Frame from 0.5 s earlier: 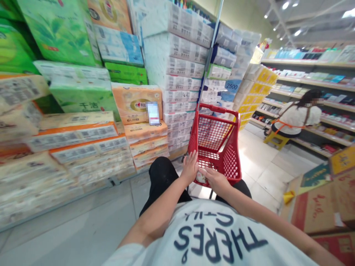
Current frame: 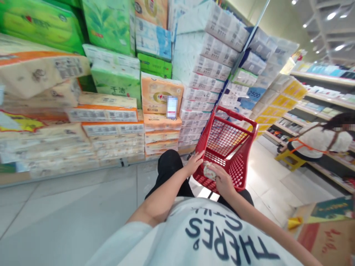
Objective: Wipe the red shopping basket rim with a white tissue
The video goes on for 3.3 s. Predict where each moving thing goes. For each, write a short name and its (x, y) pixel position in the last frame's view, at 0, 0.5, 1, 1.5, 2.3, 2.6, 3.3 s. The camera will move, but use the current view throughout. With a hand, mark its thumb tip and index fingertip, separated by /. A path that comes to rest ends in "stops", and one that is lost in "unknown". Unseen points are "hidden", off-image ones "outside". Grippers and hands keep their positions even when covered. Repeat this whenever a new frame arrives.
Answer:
red shopping cart basket: (223, 149) (226, 149) (224, 148) (225, 148) (228, 150) (226, 148) (229, 155)
crumpled white tissue: (209, 171) (207, 173) (207, 173) (205, 172) (211, 176) (207, 172) (212, 180)
left hand: (201, 160)/(205, 152) (201, 160)/(206, 152) (201, 160)/(206, 153) (201, 161)/(206, 154) (208, 168)/(211, 158) (204, 164)/(208, 155) (210, 172)/(214, 161)
right hand: (216, 176)/(205, 168) (210, 176)/(204, 169) (214, 179)/(206, 172) (210, 180)/(203, 171) (216, 180)/(210, 172) (213, 177)/(206, 168) (219, 186)/(210, 176)

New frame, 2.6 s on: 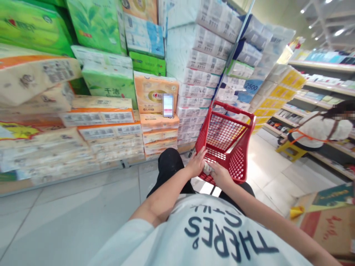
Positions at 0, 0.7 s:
red shopping cart basket: (225, 143) (228, 150)
crumpled white tissue: (207, 168) (213, 176)
left hand: (204, 160)/(207, 151) (210, 168)/(214, 157)
right hand: (213, 172)/(206, 164) (220, 181)/(211, 172)

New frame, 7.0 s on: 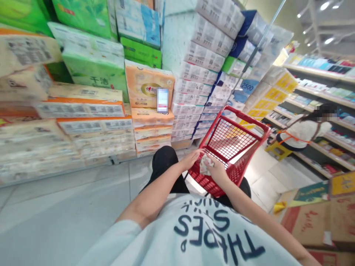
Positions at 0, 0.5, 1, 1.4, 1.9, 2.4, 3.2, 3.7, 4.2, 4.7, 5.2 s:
red shopping cart basket: (229, 151) (225, 148) (227, 146) (227, 146) (229, 147) (229, 144) (227, 144) (230, 143) (231, 141) (232, 142) (233, 139)
crumpled white tissue: (206, 164) (205, 165) (201, 164) (201, 164) (206, 170) (206, 168) (206, 169) (210, 164) (214, 162) (215, 163) (212, 160)
left hand: (200, 154)/(206, 153) (198, 154)/(199, 145) (200, 153)/(201, 146) (199, 153)/(201, 145) (202, 163)/(206, 156) (202, 163)/(206, 156) (200, 160)/(204, 155) (205, 156)/(209, 152) (208, 153)/(211, 151) (207, 150)/(208, 147) (206, 151)/(208, 147)
right hand: (203, 160)/(203, 152) (203, 164)/(201, 166) (203, 167)/(200, 161) (202, 165)/(198, 161) (207, 171)/(203, 163) (210, 174)/(203, 162) (212, 176)/(203, 163) (214, 170)/(208, 157) (221, 170)/(213, 160) (218, 165)/(211, 157) (217, 165)/(210, 158)

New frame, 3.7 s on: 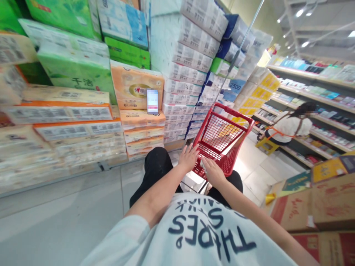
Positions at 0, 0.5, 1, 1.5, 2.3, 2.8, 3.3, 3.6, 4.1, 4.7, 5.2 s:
crumpled white tissue: (203, 163) (207, 161) (207, 162) (204, 159) (203, 158) (202, 160) (199, 165) (200, 159) (197, 171) (198, 164) (197, 162)
right hand: (206, 169)/(201, 157) (214, 169)/(205, 160) (210, 164)/(203, 156) (209, 164)/(202, 157) (202, 170)/(198, 164) (204, 168)/(198, 162) (200, 171)/(195, 170) (198, 170)/(194, 168) (197, 176)/(195, 176) (198, 172)/(193, 169) (197, 171)/(193, 167)

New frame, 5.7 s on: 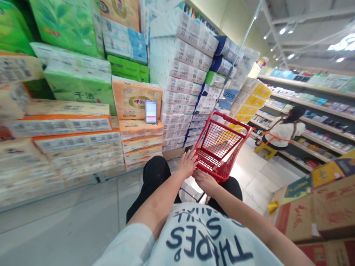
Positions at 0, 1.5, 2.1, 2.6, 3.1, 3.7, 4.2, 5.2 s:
right hand: (195, 180)/(192, 177) (197, 181)/(194, 179) (196, 181)/(193, 178) (199, 183)/(196, 182) (201, 183)/(197, 182) (205, 190)/(203, 189) (202, 185)/(200, 184) (207, 174)/(200, 163)

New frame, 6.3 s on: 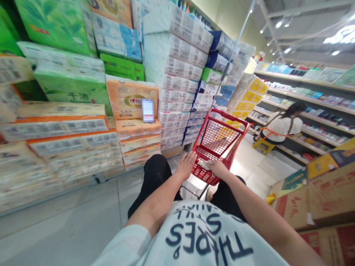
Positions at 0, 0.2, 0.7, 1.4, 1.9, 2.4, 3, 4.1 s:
red shopping cart basket: (217, 145) (218, 145) (218, 145) (222, 147) (225, 147) stops
crumpled white tissue: (206, 164) (206, 166) (208, 166) (202, 166) (198, 161) (197, 172) stops
right hand: (208, 165)/(206, 168) (208, 167)/(205, 165) (213, 171)/(207, 162) (209, 170)/(201, 163) (201, 169)/(195, 163) (194, 177)/(192, 177) (194, 181)/(192, 180) (196, 181)/(194, 181)

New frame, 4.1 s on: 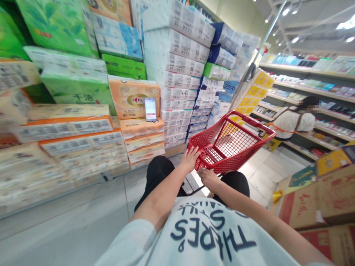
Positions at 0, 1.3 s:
crumpled white tissue: (200, 171) (211, 160)
right hand: (200, 178)/(198, 178) (213, 163)/(206, 158)

